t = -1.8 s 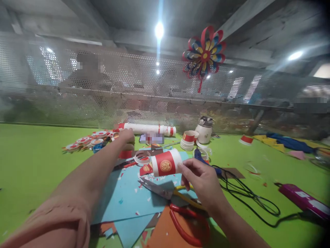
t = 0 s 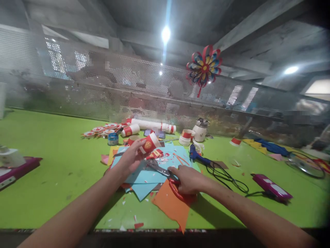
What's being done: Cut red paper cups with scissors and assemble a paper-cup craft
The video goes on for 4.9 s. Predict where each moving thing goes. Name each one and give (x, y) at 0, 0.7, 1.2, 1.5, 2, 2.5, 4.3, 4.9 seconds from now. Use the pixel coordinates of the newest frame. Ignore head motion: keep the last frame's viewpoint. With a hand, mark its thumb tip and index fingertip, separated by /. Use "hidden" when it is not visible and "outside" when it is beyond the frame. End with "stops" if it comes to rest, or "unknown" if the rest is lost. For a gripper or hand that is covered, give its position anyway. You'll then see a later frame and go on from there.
red and white paper cup: (150, 144) (143, 134) (151, 141) (151, 139) (151, 141) (157, 145) (164, 160) (160, 154)
scissors with red and yellow handles: (169, 176) (195, 161) (181, 161) (182, 167) (179, 169) (193, 151) (183, 153) (182, 153)
left hand: (147, 141)/(147, 141) (146, 139)/(139, 129) (152, 144)/(144, 135) (153, 147)/(147, 133) (149, 144)/(144, 133) (154, 155)/(155, 140) (162, 168)/(168, 151) (162, 161)/(165, 142)
right hand: (181, 189)/(170, 172) (190, 166)/(184, 155) (174, 160)/(174, 160) (174, 170)/(175, 165) (179, 169)/(175, 165) (185, 150)/(181, 147) (179, 153)/(176, 146) (173, 148)/(170, 149)

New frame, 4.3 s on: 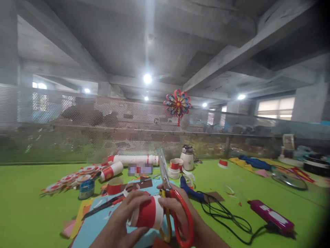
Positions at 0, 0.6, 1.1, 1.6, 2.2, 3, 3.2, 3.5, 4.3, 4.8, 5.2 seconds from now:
red and white paper cup: (147, 211) (140, 206) (136, 211) (133, 215) (136, 216) (142, 201) (141, 200) (138, 196) (123, 185) (125, 187) (126, 188)
scissors with red and yellow handles: (170, 195) (168, 196) (163, 199) (163, 199) (166, 203) (169, 209) (162, 213) (164, 204) (155, 219) (156, 220) (156, 223)
left hand: (146, 224)/(151, 197) (141, 219)/(147, 186) (136, 223)/(146, 195) (128, 229)/(143, 192) (129, 234)/(142, 195) (145, 205)/(142, 182) (143, 201)/(133, 179) (139, 194)/(140, 181) (120, 183)/(124, 173) (123, 184)/(127, 175) (124, 185)/(126, 174)
right hand: (164, 199)/(161, 188) (155, 194)/(153, 195) (152, 200)/(149, 193) (152, 205)/(146, 195) (151, 203)/(148, 198) (154, 212)/(156, 200) (152, 213)/(152, 202) (151, 201)/(155, 192) (148, 230)/(149, 240) (148, 226)/(148, 235) (148, 228)/(149, 239)

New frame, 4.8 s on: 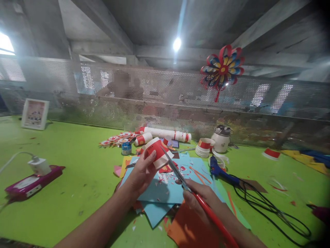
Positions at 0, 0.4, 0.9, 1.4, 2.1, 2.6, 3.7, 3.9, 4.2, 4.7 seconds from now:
red and white paper cup: (158, 153) (159, 154) (159, 155) (161, 156) stops
left hand: (156, 150)/(159, 143) (157, 151)/(158, 142) (157, 152)/(158, 141) (160, 154)/(162, 145) (162, 157)/(165, 147) (162, 157)/(162, 145) (160, 155)/(161, 143) stops
right hand: (182, 191)/(180, 198) (181, 192)/(180, 200) (181, 190)/(178, 198) (180, 192)/(176, 193) (182, 192)/(178, 196) (187, 193)/(181, 206) (189, 196)/(182, 202) (187, 199)/(184, 202) (187, 200)/(181, 199) (187, 200)/(179, 194)

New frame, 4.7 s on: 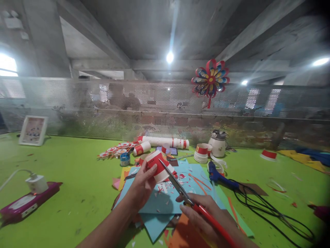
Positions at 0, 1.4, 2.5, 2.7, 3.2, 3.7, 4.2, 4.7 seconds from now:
red and white paper cup: (159, 166) (163, 179) (155, 154) (157, 155) stops
scissors with red and yellow handles: (189, 200) (195, 201) (186, 189) (187, 189) (188, 188) (189, 190) stops
left hand: (156, 165)/(157, 152) (150, 164)/(155, 144) (153, 159)/(149, 146) (155, 161)/(151, 149) (154, 159)/(154, 149) (155, 161)/(152, 149) (153, 160)/(151, 148) (158, 164)/(153, 150)
right hand: (184, 208)/(178, 202) (203, 217)/(202, 226) (186, 201)/(176, 184) (185, 200)/(179, 183) (194, 201)/(184, 181) (195, 201)/(184, 182) (195, 202)/(184, 185) (196, 202)/(186, 185)

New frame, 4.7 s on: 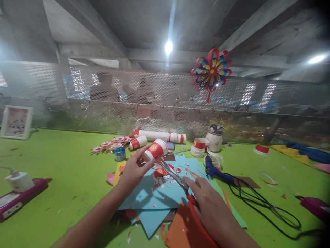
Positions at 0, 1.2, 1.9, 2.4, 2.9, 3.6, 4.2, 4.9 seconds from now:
red and white paper cup: (155, 151) (153, 156) (154, 158) (159, 160) (161, 158) stops
scissors with red and yellow handles: (185, 187) (185, 189) (185, 188) (186, 185) (185, 187) (186, 188) (188, 193) (189, 193)
left hand: (155, 160)/(150, 145) (153, 165)/(149, 150) (155, 164)/(150, 152) (156, 169)/(154, 155) (158, 167)/(155, 152) (157, 162)/(155, 150) (158, 165)/(157, 151) (160, 166)/(159, 152)
right hand: (193, 197)/(183, 180) (194, 196)/(183, 180) (193, 196)/(182, 180) (195, 189)/(184, 175) (193, 194)/(182, 177) (195, 197)/(182, 179) (191, 196)/(181, 184) (189, 197)/(179, 185)

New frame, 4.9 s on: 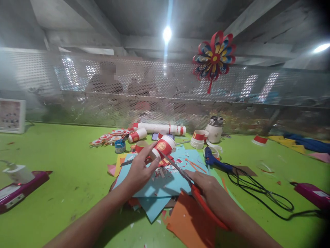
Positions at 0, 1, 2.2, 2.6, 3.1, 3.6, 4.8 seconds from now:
right hand: (190, 186)/(180, 174) (187, 186)/(177, 176) (188, 187)/(178, 178) (188, 191)/(177, 181) (185, 189)/(174, 178) (185, 186)/(175, 178) (184, 187)/(179, 190)

